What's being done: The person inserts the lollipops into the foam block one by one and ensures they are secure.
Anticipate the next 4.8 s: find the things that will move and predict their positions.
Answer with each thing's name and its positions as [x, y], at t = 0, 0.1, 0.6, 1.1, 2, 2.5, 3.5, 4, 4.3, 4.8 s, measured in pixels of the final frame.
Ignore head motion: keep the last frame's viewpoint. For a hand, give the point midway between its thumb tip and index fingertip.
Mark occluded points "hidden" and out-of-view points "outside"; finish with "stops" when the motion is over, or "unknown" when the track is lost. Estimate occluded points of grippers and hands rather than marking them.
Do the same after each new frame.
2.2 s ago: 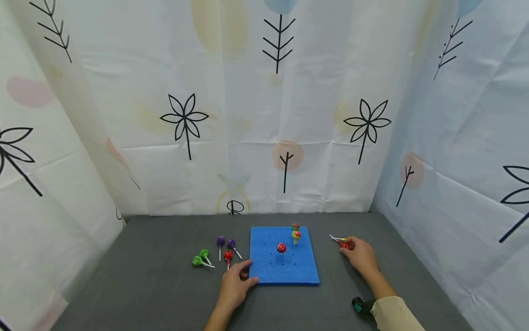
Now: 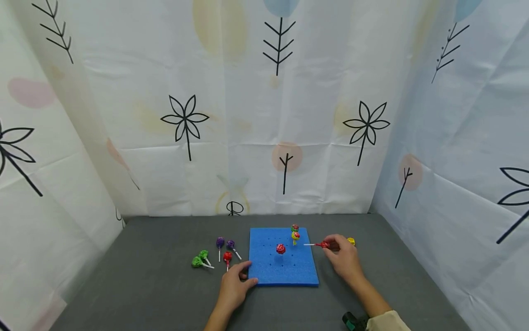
red lollipop: [322, 245] [321, 244] [316, 244] [309, 246] [303, 246] [298, 245] [294, 245] stops
right hand: [324, 247] [323, 247] [316, 246] [309, 247] [302, 246] [296, 246] [292, 248] [294, 246] [299, 244] [310, 241]

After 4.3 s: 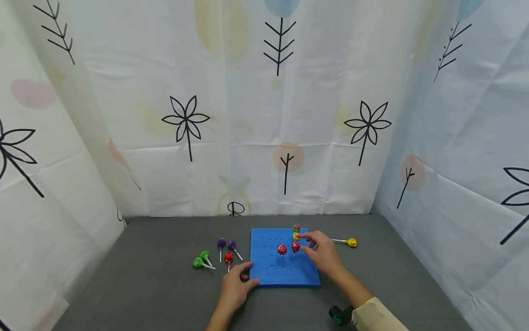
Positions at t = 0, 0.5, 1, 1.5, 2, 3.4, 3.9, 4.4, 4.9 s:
yellow lollipop: [350, 243] [350, 243] [350, 243] [350, 243] [348, 242] [350, 243] [350, 245] [348, 249] [342, 251]
right hand: [300, 244] [312, 241] [323, 240] [331, 240] [339, 241] [350, 245] [350, 247] [348, 251] [344, 252]

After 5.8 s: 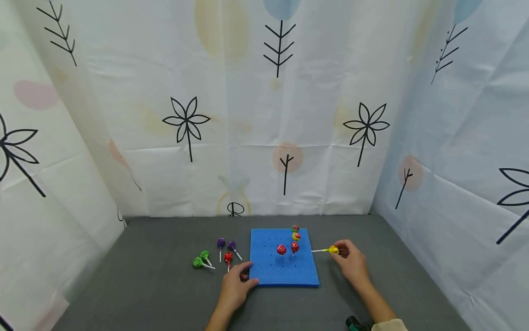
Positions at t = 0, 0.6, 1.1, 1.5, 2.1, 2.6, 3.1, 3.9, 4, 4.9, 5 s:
yellow lollipop: [331, 250] [322, 251] [315, 253] [311, 253] [306, 254] [298, 254] stops
right hand: [333, 251] [324, 252] [315, 253] [310, 254] [304, 255] [297, 254] [296, 256] [297, 254] [298, 254] [311, 252] [311, 252]

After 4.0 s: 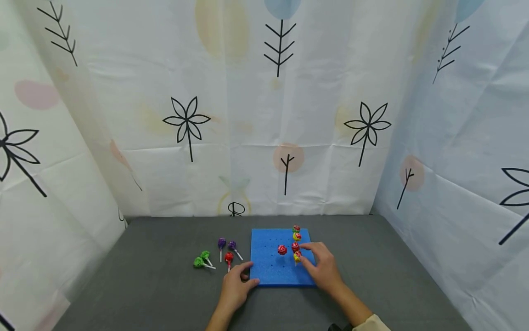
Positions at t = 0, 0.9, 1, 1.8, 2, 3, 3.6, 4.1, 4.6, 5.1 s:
left hand: [254, 275] [254, 275] [254, 274] [253, 271] [249, 266] [241, 247] [237, 242] [234, 242] stops
right hand: [299, 254] [311, 252] [311, 252] [310, 260] stops

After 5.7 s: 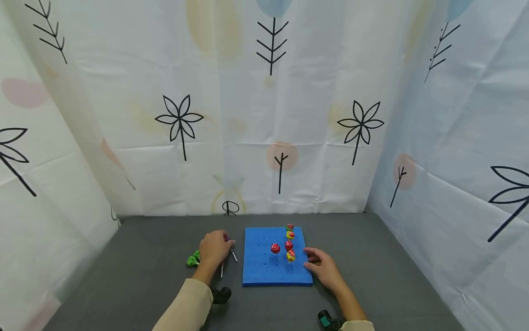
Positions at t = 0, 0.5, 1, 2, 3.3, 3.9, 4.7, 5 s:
purple lollipop: [227, 240] [236, 232] [244, 231] [258, 232] [268, 229] [271, 228] stops
left hand: [230, 242] [237, 230] [242, 228] [255, 232] [266, 229] [269, 229] [273, 233] [273, 233]

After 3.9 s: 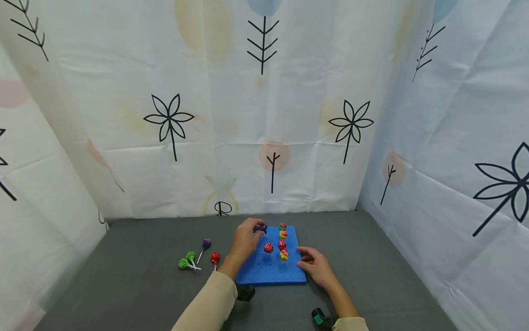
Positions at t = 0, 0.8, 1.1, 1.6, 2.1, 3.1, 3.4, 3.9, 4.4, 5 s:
left hand: [263, 229] [266, 232] [266, 233] [260, 230] [249, 233] [233, 249] [228, 251] [219, 256] stops

